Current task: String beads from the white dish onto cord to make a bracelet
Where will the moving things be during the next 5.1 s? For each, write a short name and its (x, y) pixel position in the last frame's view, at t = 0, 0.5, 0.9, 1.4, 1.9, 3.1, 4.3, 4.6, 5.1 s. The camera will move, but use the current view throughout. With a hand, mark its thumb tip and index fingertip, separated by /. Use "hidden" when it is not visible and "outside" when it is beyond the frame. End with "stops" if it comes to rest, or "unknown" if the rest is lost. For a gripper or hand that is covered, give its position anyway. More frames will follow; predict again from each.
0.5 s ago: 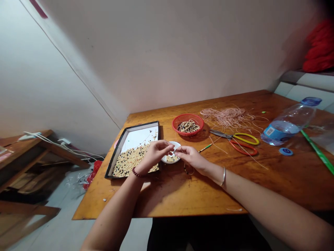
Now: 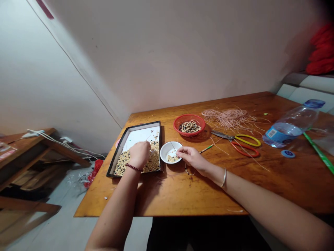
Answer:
left hand: (148, 149)/(149, 150) (151, 150)/(150, 152) (152, 149)/(151, 151) (172, 146)/(172, 146) (174, 147)/(173, 147) (174, 148)/(172, 148) (174, 147)/(172, 147) stops

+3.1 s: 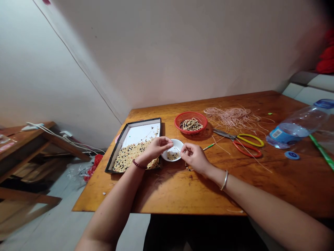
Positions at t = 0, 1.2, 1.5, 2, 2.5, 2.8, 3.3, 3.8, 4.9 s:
left hand: (175, 146)/(173, 146) (174, 145)/(173, 145) (173, 144)/(171, 144) (172, 145)/(170, 146) (178, 154)/(177, 154) (172, 150)/(172, 150) (172, 154)/(172, 155) (172, 153)/(172, 154) (168, 156)/(168, 159)
right hand: (180, 154)/(182, 156) (180, 154)/(182, 156) (179, 153)/(180, 154) (178, 154)/(179, 156) (180, 149)/(180, 149) (180, 147)/(179, 147) (179, 148)/(179, 149) (179, 149)/(178, 149) (176, 153)/(176, 153)

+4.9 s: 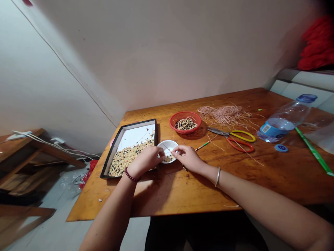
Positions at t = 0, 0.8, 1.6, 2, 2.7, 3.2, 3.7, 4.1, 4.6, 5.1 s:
left hand: (164, 157)/(164, 160) (166, 157)/(163, 160) (167, 154)/(165, 154) (169, 141)/(169, 141) (170, 140)/(169, 142) (170, 142)/(168, 142) (168, 141)/(169, 144) (172, 144)/(171, 146) (170, 143)/(170, 144) (166, 152)/(167, 151)
right hand: (172, 153)/(171, 154) (171, 155)/(170, 156) (173, 151)/(173, 152) (176, 149)/(177, 150) (176, 150)/(178, 152) (176, 150)/(178, 152) (175, 150)/(175, 151) (178, 145)/(176, 144) (175, 146)/(174, 149) (175, 145)/(174, 148)

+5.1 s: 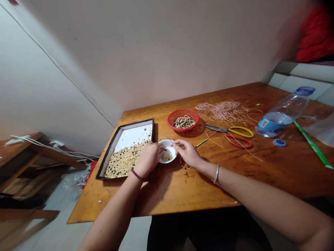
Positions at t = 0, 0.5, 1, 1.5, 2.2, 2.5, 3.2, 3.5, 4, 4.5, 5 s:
left hand: (165, 151)/(165, 150) (165, 152)/(164, 154) (165, 151)/(166, 151) (169, 144)/(167, 143) (169, 144)/(166, 143) (169, 144)/(167, 143) (168, 143)/(166, 142) (169, 144)/(168, 143) (167, 142)/(163, 136) stops
right hand: (173, 144)/(172, 147) (174, 145)/(171, 147) (176, 143)/(174, 146) (176, 145)/(177, 152) (178, 146)/(179, 152) (178, 146)/(179, 152) (175, 146)/(175, 152) (173, 146)/(172, 152) (176, 144)/(177, 151) stops

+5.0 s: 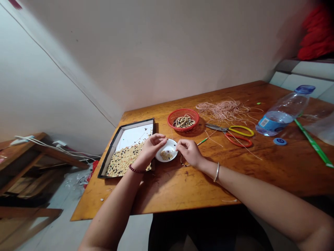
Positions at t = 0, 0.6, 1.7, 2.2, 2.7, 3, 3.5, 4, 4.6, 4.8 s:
left hand: (168, 141)/(165, 138) (168, 142)/(165, 142) (167, 142)/(167, 141) (166, 150)/(164, 152) (166, 153)/(163, 155) (166, 153)/(164, 155) (167, 153)/(166, 154) (171, 145)/(170, 144) stops
right hand: (176, 146)/(177, 152) (172, 145)/(172, 152) (174, 143)/(174, 146) (177, 143)/(175, 146) (178, 140)/(174, 145) (176, 141)/(174, 145) (174, 146)/(176, 147) (178, 142)/(183, 145) stops

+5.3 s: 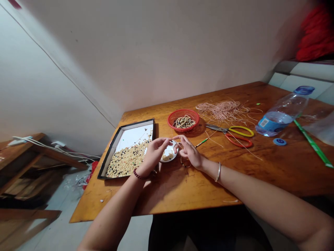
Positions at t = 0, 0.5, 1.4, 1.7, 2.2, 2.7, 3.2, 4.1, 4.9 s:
left hand: (171, 141)/(174, 143) (168, 139)/(171, 141) (169, 141)/(174, 143) (168, 140)/(171, 141) (179, 152)/(179, 156) (177, 150)/(176, 153) (174, 149)/(173, 150) (169, 146)/(171, 145) (168, 139)/(168, 140)
right hand: (181, 137)/(174, 141) (180, 143)/(179, 140) (174, 146)/(177, 145) (173, 144)/(172, 149) (178, 138)/(176, 141) (176, 141)/(174, 143) (176, 140)/(173, 142) (176, 143)/(178, 145) (174, 145)/(174, 146)

